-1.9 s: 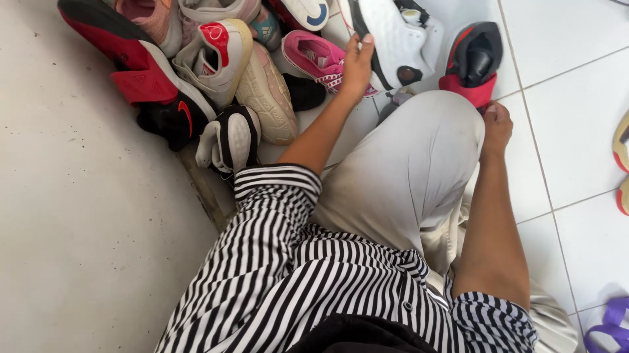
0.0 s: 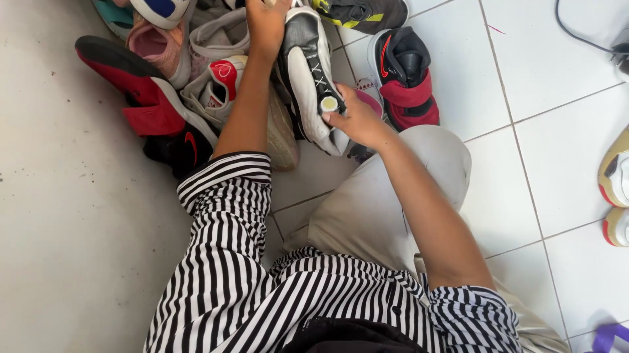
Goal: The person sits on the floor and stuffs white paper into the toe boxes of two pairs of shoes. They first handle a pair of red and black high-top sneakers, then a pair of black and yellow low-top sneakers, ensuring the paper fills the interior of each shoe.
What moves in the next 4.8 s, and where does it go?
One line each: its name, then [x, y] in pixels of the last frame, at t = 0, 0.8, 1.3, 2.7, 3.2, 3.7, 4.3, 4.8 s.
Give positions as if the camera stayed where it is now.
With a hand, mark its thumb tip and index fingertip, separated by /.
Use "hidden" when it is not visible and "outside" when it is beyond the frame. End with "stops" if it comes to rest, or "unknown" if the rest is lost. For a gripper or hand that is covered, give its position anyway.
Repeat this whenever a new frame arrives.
red and black high-top sneaker: [404, 78] [403, 79] [392, 82] [587, 241] [538, 239] [525, 223] [510, 221] [544, 181]
black and white sneaker with lace dial: [313, 83] [314, 126] stops
white sneaker with black stripes: hidden [291, 35] [284, 32] [555, 197] [512, 185] [519, 169] [505, 180] [483, 85]
left hand: outside [272, 27]/[279, 4] [265, 27]/[270, 8] [536, 199]/[549, 184] [499, 184]/[502, 177] [491, 163]/[497, 146] [508, 201]/[492, 164] [464, 69]/[468, 64]
right hand: [321, 112]/[337, 83] [391, 78]/[403, 55] [406, 94]/[410, 75] [577, 263]/[561, 267] [533, 260]/[524, 247] [516, 230]/[548, 229] [505, 234]/[533, 222] [535, 217]/[561, 202]

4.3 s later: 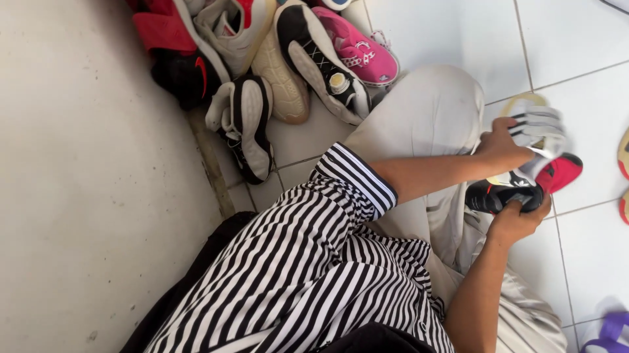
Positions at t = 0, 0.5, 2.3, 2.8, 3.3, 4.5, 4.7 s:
red and black high-top sneaker: [526, 188] [565, 141] [583, 209] [543, 209] [534, 214] [528, 228] [532, 228]
red and black high-top sneaker: [175, 44] [175, 44] [595, 49] [544, 171] [514, 180] [511, 188] [513, 187]
white sneaker with black stripes: [526, 137] [508, 39] hidden [371, 9] stops
left hand: [529, 155]/[512, 123] [490, 20]/[494, 14] [579, 65]/[605, 28] [537, 179]/[579, 162] [545, 175]/[547, 161] [484, 195]/[522, 179] [486, 198]/[526, 177]
right hand: [519, 203]/[549, 190] [554, 181]/[583, 164] [572, 237]/[583, 238] [544, 228]/[557, 226] [532, 234]/[546, 232] [521, 249]/[533, 249] [518, 240]/[536, 246]

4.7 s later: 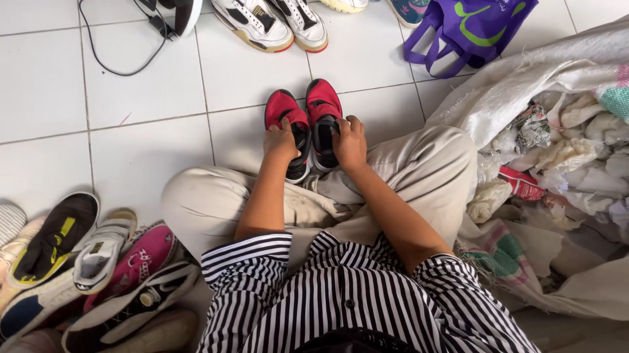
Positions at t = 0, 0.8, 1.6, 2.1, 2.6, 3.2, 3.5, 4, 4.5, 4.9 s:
red and black high-top sneaker: [324, 122] [319, 120] [328, 115] [332, 116] [337, 119] [339, 115] [344, 113] [331, 118] [325, 118] [325, 118]
crumpled newspaper wad: [532, 128] [532, 128] [532, 128] [532, 128] [532, 128] [548, 131] [515, 126] [342, 129] hidden hidden
left hand: [297, 152]/[283, 120] [285, 142]/[275, 120] [344, 150]/[338, 151] [346, 154]/[340, 155] [344, 150]/[342, 134] [353, 138]/[356, 134] [346, 124]/[352, 110] [331, 117]/[326, 115] [328, 119]/[323, 119] [327, 118]/[320, 118]
right hand: [335, 132]/[339, 120] [340, 120]/[334, 109] [344, 129]/[339, 111] [346, 115]/[342, 94] [420, 119]/[418, 106] [535, 140]/[561, 131] [510, 132]/[528, 126] [345, 137]/[346, 119] [341, 142]/[342, 137] [331, 143]/[333, 150]

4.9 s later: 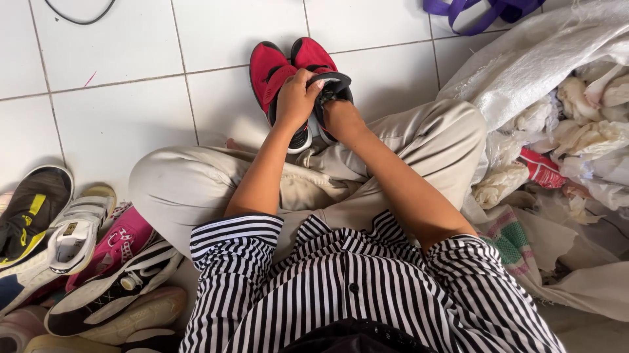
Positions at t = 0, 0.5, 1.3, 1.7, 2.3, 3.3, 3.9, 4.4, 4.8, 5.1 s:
crumpled white paper wad: hidden hidden [601, 135] [615, 138] [618, 145] [333, 91] [335, 94] [332, 91] [332, 87] [333, 83]
left hand: [322, 79]/[314, 77] [322, 82]/[317, 75] [315, 87]/[318, 72] [317, 90]/[313, 70] [318, 95]/[312, 71] [319, 95]/[319, 74] [319, 92]/[321, 72] stops
right hand: [327, 107]/[329, 115] [312, 107]/[321, 94] [365, 111]/[369, 95] [596, 137]/outside [614, 152]/outside [337, 99]/[353, 62] [331, 104]/[359, 69] [333, 116]/[326, 98] [326, 100]/[323, 92] [327, 104]/[327, 96]

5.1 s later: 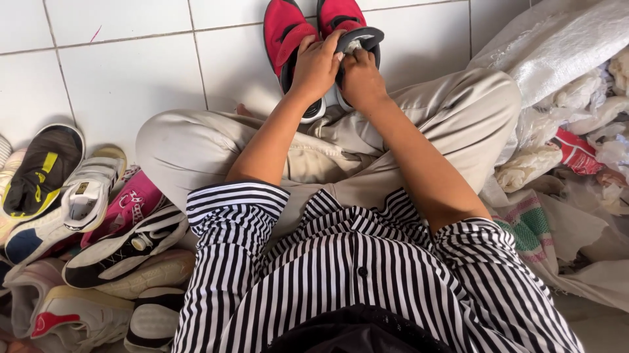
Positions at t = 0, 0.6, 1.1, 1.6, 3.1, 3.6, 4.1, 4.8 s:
red and black high-top sneaker: [290, 54] [290, 54] [290, 54] [290, 54] [290, 54] [290, 54] [288, 52] [298, 41]
rolled white paper wad: hidden hidden hidden hidden [374, 40] [354, 46] [358, 48] [361, 45]
left hand: [337, 51]/[345, 30] [288, 11]/[303, 1] [232, 2]/outside outside [330, 26]/[332, 26] [334, 33]/[334, 19] [315, 77]/[290, 20] [298, 30]/[300, 29]
right hand: [346, 69]/[347, 60] [230, 200]/[234, 159] [216, 307]/[183, 283] unknown

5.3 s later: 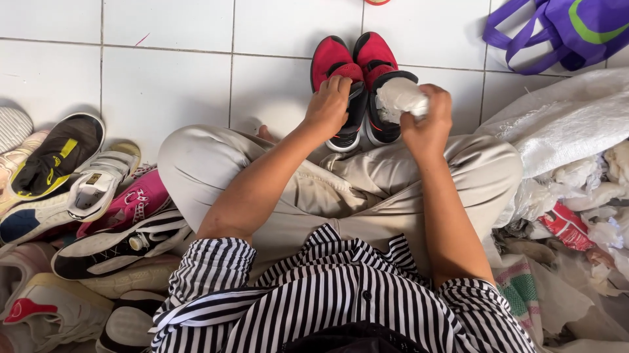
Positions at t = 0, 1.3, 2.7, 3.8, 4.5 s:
red and black high-top sneaker: [337, 88] [334, 90] [324, 91] [324, 94] [339, 95]
rolled white paper wad: [401, 99] [348, 117] [349, 100] [349, 100] hidden
crumpled cream paper wad: hidden hidden hidden outside [361, 111]
left hand: [343, 110]/[347, 80] [334, 100]/[337, 89] [338, 110]/[335, 82] [335, 107]/[326, 81] [335, 112]/[338, 83]
right hand: [408, 112]/[422, 87] [353, 125]/[348, 108] [591, 180]/[594, 168] outside [369, 123]/[375, 112]

